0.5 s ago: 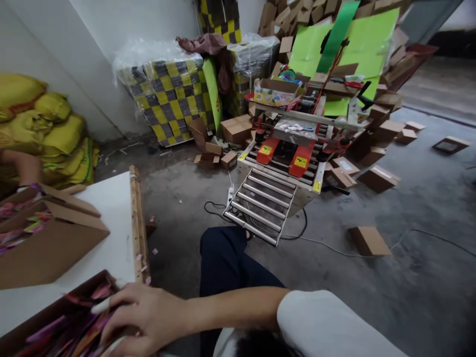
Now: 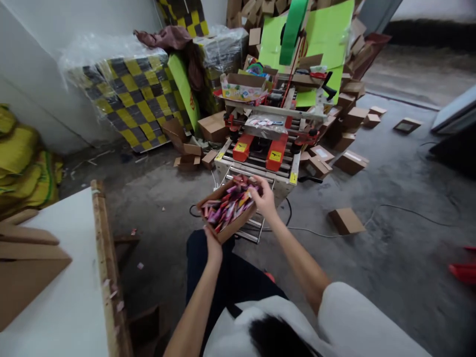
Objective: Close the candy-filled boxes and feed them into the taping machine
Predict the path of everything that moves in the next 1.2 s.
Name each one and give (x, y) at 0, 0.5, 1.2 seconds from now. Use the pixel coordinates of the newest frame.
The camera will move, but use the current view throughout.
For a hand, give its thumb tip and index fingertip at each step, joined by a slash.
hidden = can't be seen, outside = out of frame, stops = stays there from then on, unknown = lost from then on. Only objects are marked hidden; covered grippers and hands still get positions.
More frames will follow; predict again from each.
cardboard box of candy: (229, 207) (242, 208) (251, 212)
left hand: (210, 219)/(218, 214) (239, 213)/(223, 203) (242, 223)/(235, 206)
right hand: (248, 188)/(250, 178) (251, 201)/(251, 202) (249, 200)/(246, 198)

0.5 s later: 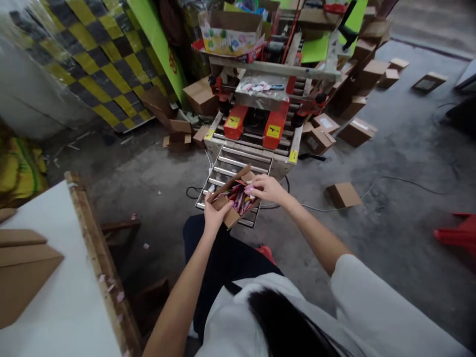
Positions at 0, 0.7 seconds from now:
cardboard box of candy: (236, 196) (245, 201)
left hand: (232, 203)/(215, 190) (236, 212)/(227, 195)

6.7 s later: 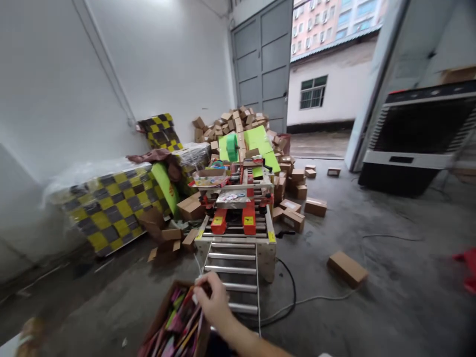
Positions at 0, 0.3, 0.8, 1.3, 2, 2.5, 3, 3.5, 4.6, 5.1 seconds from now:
cardboard box of candy: (177, 325) (227, 282) (224, 286) (227, 290) (226, 289) (231, 282) (236, 277) (234, 252) hidden hidden
right hand: (197, 292)/(196, 288) (240, 251)/(240, 252) (234, 267)/(236, 270) (239, 272)/(241, 273) (230, 256)/(230, 257) (234, 251)/(234, 248) (233, 282)/(233, 261) (228, 273)/(227, 247) (226, 336)/(219, 329) outside

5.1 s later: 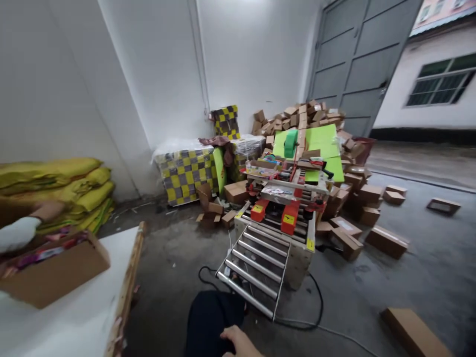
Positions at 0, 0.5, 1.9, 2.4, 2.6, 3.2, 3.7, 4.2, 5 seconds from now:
cardboard box of candy: hidden outside outside (157, 329) (188, 292) (252, 265) (251, 262) (253, 264) (255, 269)
right hand: outside/(217, 338) outside/(227, 348) outside (152, 333)/(162, 291) (209, 272)/(218, 248) (260, 255)/(259, 254) (253, 245)/(257, 250) (261, 241)/(258, 240) (265, 257)/(263, 244)

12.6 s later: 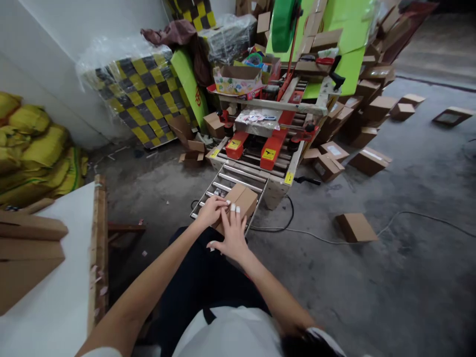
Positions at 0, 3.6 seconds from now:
cardboard box of candy: (27, 260) (220, 209)
left hand: (225, 207)/(229, 206) (210, 213)/(210, 207)
right hand: (211, 242)/(223, 210) (228, 192)/(229, 195)

